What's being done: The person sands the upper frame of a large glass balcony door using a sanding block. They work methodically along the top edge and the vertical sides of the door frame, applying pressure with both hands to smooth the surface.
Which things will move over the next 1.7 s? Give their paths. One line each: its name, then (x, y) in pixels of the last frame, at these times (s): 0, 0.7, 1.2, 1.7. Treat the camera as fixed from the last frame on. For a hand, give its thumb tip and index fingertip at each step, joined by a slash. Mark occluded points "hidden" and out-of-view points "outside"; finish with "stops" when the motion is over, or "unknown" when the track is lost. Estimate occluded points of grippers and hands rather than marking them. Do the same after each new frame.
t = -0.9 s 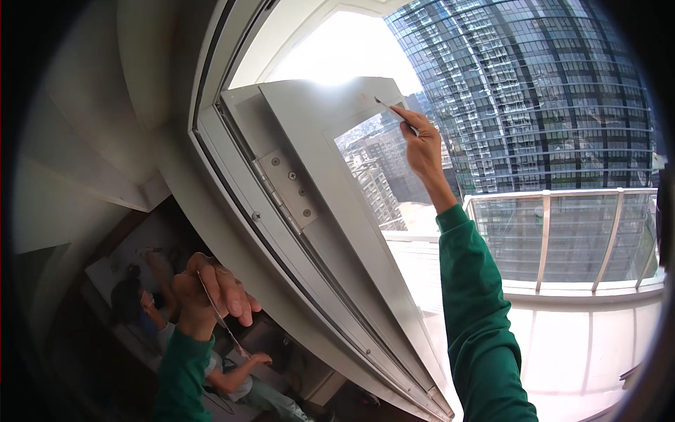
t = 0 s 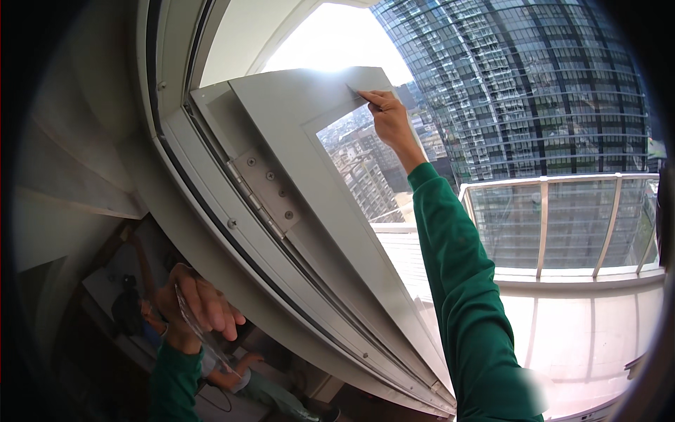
black-handled putty knife: (364, 97) (383, 89) (357, 101) (368, 93)
wide metal scraper: (193, 321) (197, 323) (196, 325) (223, 321)
left hand: (170, 287)/(199, 321) (175, 303)/(203, 321) (174, 308)/(200, 321) (191, 305)/(213, 312)
right hand: (373, 103)/(361, 92) (386, 96)/(375, 89) (368, 109)/(354, 97) (369, 96)/(368, 90)

